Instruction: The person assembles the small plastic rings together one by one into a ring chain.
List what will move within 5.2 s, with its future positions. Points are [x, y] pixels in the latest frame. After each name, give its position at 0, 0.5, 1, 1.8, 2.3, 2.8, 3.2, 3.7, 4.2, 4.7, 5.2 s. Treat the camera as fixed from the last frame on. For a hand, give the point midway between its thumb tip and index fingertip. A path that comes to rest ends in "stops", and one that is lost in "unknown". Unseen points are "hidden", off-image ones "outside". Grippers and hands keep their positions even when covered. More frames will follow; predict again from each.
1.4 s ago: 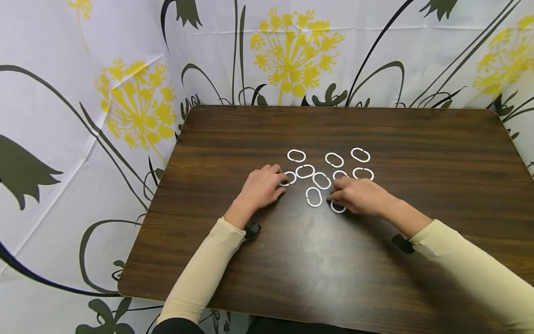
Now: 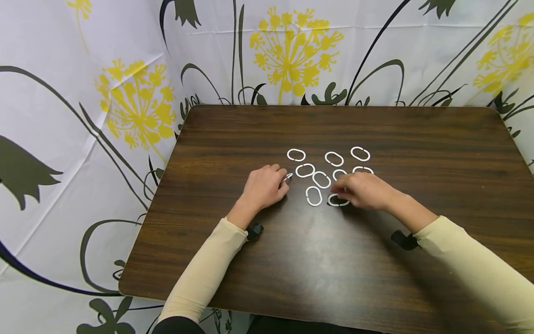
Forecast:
white plastic ring: [287, 177] [291, 172] [299, 176] [301, 172] [302, 172] [297, 165] stops
white plastic ring: [339, 199] [330, 178] [312, 161] [304, 169] [305, 174] [292, 172] [292, 171] [289, 172] [290, 172] stops
white plastic ring: [314, 196] [314, 196] [314, 196] [314, 196] [314, 196] [314, 196] [313, 196] [318, 197] [313, 199] [307, 184] [306, 163]
left hand: [270, 182] [276, 173] [286, 172] [285, 171] [285, 169] [279, 164] stops
right hand: [325, 194] [320, 178] [307, 164] [302, 176] [304, 177] [304, 181] [306, 202] [312, 206] [304, 199] [298, 186] [297, 157]

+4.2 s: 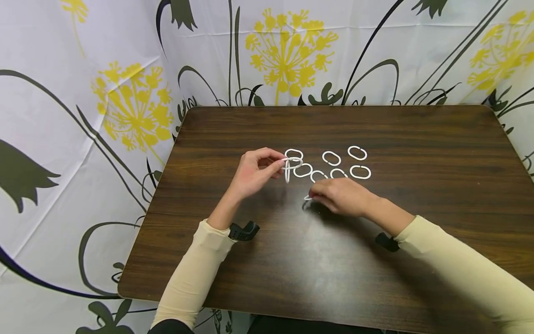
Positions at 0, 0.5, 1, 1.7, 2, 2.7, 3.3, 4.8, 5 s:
white plastic ring: [310, 198] [304, 183] [303, 163] [303, 161] [306, 155] [298, 149] [296, 151] stops
white plastic ring: [319, 178] [319, 178] [319, 178] [319, 178] [319, 178] [319, 178] [319, 178] [316, 177] [316, 166]
left hand: [275, 162] [276, 162] [278, 163] [280, 165] [279, 165] [277, 153] stops
right hand: [302, 198] [295, 185] [294, 157] [295, 155] [298, 150] [295, 150] [296, 158] [306, 182] [304, 171]

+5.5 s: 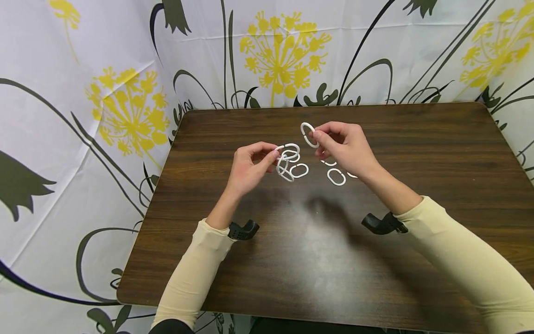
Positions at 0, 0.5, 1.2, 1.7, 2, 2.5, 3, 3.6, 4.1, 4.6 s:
white plastic ring: [289, 150] [290, 153] [291, 154] [290, 151] [291, 154] [284, 156] [283, 159] stops
white plastic ring: [310, 135] [297, 145] [297, 143] [298, 133] [292, 136] [289, 142] [289, 144] stops
white plastic ring: [300, 170] [300, 170] [300, 170] [300, 170] [300, 170] [300, 170] [299, 171] [308, 181] [306, 171] [311, 136]
right hand: [301, 138] [289, 146] [289, 145] [293, 137] [288, 140] [285, 150] [294, 180] [300, 186] [295, 172] [304, 136]

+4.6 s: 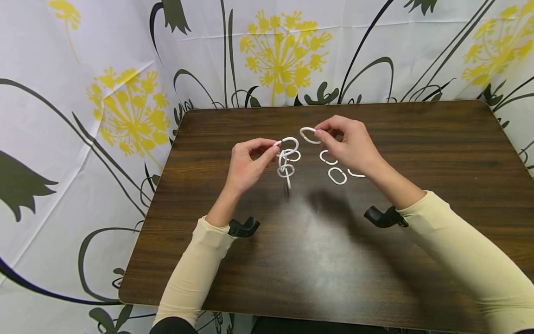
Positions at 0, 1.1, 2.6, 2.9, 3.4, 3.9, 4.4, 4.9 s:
white plastic ring: [283, 161] [285, 161] [295, 161] [286, 165] [287, 162] [284, 166] stops
white plastic ring: [287, 146] [289, 146] [291, 151] [285, 155] stops
white plastic ring: [311, 135] [289, 142] [291, 132] [289, 137] [287, 139] stops
white plastic ring: [291, 156] [291, 156] [291, 156] [291, 156] [291, 156] [292, 156] [294, 158] [304, 170]
right hand: [305, 136] [283, 143] [289, 135] [287, 140] [291, 150] [288, 158] [284, 163] [294, 166]

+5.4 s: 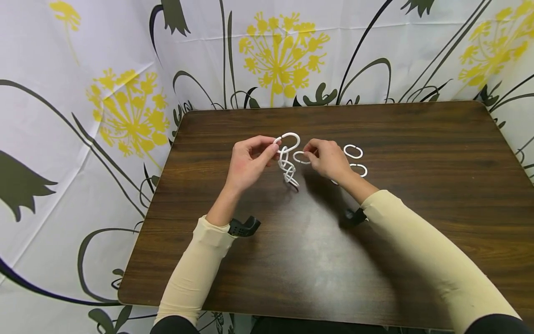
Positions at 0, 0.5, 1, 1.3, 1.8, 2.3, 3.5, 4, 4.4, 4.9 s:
white plastic ring: [288, 142] [287, 144] [288, 144] [289, 144] [288, 146] [289, 146] [286, 147] [283, 151] stops
white plastic ring: [303, 158] [313, 129] [301, 136] [293, 140] [290, 139] [289, 137] [288, 127] [289, 138] stops
right hand: [294, 154] [305, 131] [293, 137] [286, 140] [281, 143] [281, 140] [285, 132] [298, 146] [324, 173] [322, 181]

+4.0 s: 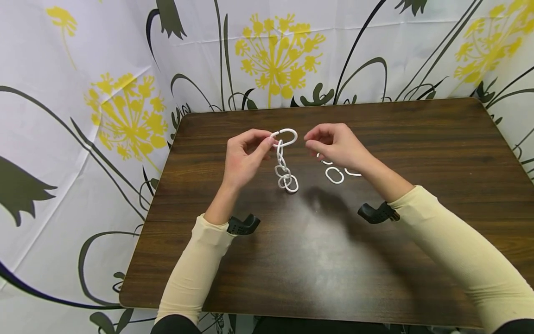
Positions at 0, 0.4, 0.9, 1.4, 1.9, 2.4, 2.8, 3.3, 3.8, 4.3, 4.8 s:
white plastic ring: [335, 175] [334, 175] [336, 174] [333, 172] [330, 163] [321, 136] [307, 134] [289, 134] [288, 135] [290, 133] [296, 123]
right hand: [295, 146] [322, 172] [320, 180] [323, 178] [322, 166] [313, 137] [302, 133] [284, 136] [279, 137] [280, 137] [291, 127]

